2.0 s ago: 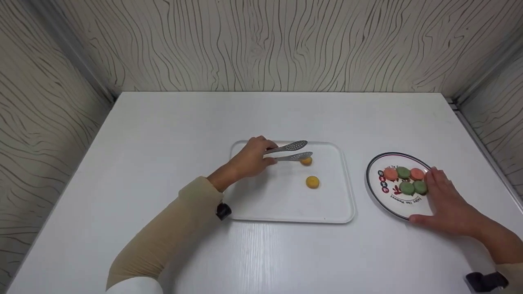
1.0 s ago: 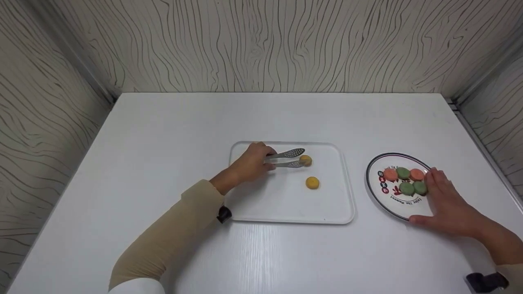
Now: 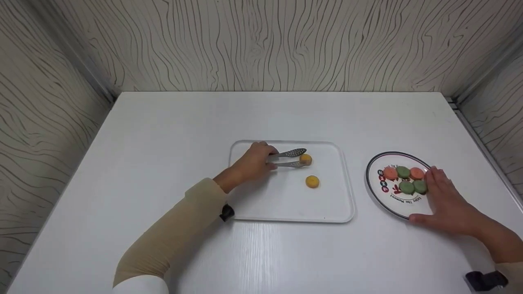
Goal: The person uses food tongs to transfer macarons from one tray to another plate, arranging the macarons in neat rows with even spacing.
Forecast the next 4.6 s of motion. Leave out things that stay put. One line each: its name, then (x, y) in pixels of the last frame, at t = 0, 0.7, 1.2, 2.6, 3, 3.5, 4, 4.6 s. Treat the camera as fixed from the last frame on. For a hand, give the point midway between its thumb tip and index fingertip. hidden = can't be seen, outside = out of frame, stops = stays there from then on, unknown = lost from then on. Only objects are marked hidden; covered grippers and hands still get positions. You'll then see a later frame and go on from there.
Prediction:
perforated metal food tongs: (285, 158) (287, 158) (288, 158) (291, 157) (292, 158) (293, 159) (300, 161) (308, 162)
yellow macaron: (306, 160) (306, 159) (306, 159) (311, 158) (312, 158) (314, 161) (321, 163) (329, 164)
left hand: (284, 169) (287, 169) (286, 168) (290, 167) (290, 167) (291, 169) (297, 170) (304, 171)

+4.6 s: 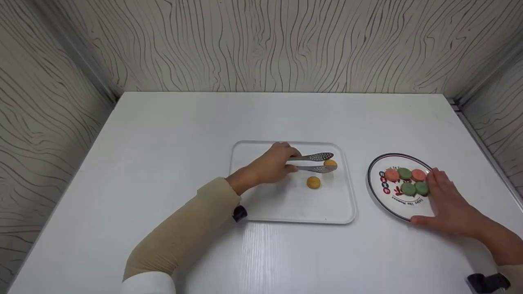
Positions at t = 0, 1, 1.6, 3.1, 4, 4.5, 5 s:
perforated metal food tongs: (309, 163) (325, 165) (335, 167) (363, 175) (376, 182) (380, 184) (382, 186)
yellow macaron: (330, 165) (345, 168) (354, 170) (384, 177) (395, 185) (396, 188) (397, 189)
left hand: (305, 172) (319, 174) (328, 176) (356, 182) (367, 189) (372, 191) (372, 193)

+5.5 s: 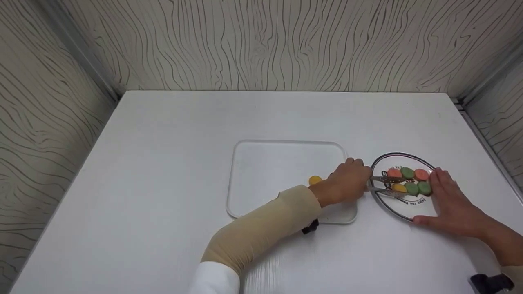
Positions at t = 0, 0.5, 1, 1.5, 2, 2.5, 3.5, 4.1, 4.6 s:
perforated metal food tongs: (384, 185) (384, 185) (384, 185) (385, 183) (389, 181) (389, 180) (378, 178) (365, 173) (351, 171)
left hand: (375, 192) (374, 192) (374, 192) (376, 190) (377, 189) (378, 188) (368, 187) (356, 181) (344, 178)

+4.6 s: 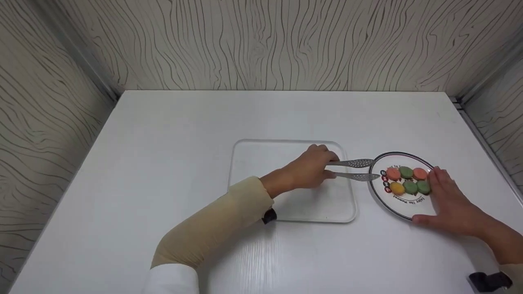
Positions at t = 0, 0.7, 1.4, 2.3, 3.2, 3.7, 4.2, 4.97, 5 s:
perforated metal food tongs: (350, 170) (334, 166) (319, 165) (304, 169) (295, 174) stops
left hand: (343, 177) (327, 176) (313, 175) (299, 178) (291, 182) stops

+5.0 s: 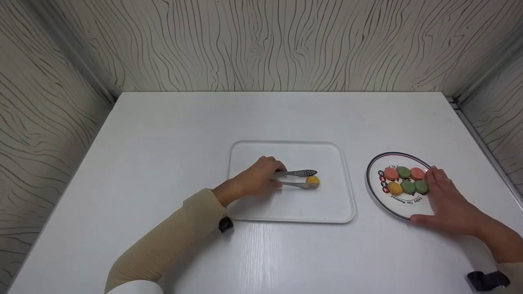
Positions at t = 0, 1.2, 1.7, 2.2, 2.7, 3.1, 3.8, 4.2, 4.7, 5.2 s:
perforated metal food tongs: (294, 179) (297, 177) (300, 176) (306, 174) (314, 174) (321, 175) (332, 176) (341, 179) (356, 183) (364, 186)
yellow macaron: (312, 181) (316, 180) (319, 178) (325, 177) (332, 177) (340, 179) (351, 179) (360, 182) (374, 187) (384, 191)
left hand: (291, 186) (293, 185) (296, 183) (300, 182) (309, 183) (314, 183) (325, 183) (333, 186) (347, 190) (356, 193)

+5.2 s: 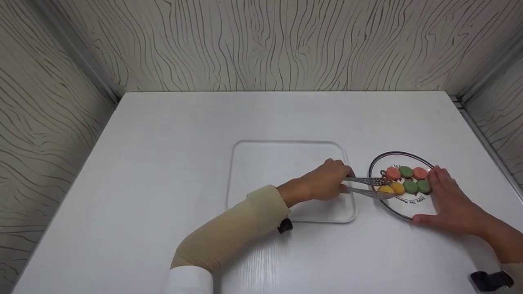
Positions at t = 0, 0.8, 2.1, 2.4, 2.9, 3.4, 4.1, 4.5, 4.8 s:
perforated metal food tongs: (366, 186) (382, 193) (389, 196) (390, 196) (391, 195) (392, 193) (387, 186) (384, 181) (378, 177)
yellow macaron: (386, 191) (400, 197) (403, 200) stops
left hand: (357, 193) (373, 200) (380, 203) (380, 202) (380, 203) (381, 199) (379, 194) (374, 188) (368, 185)

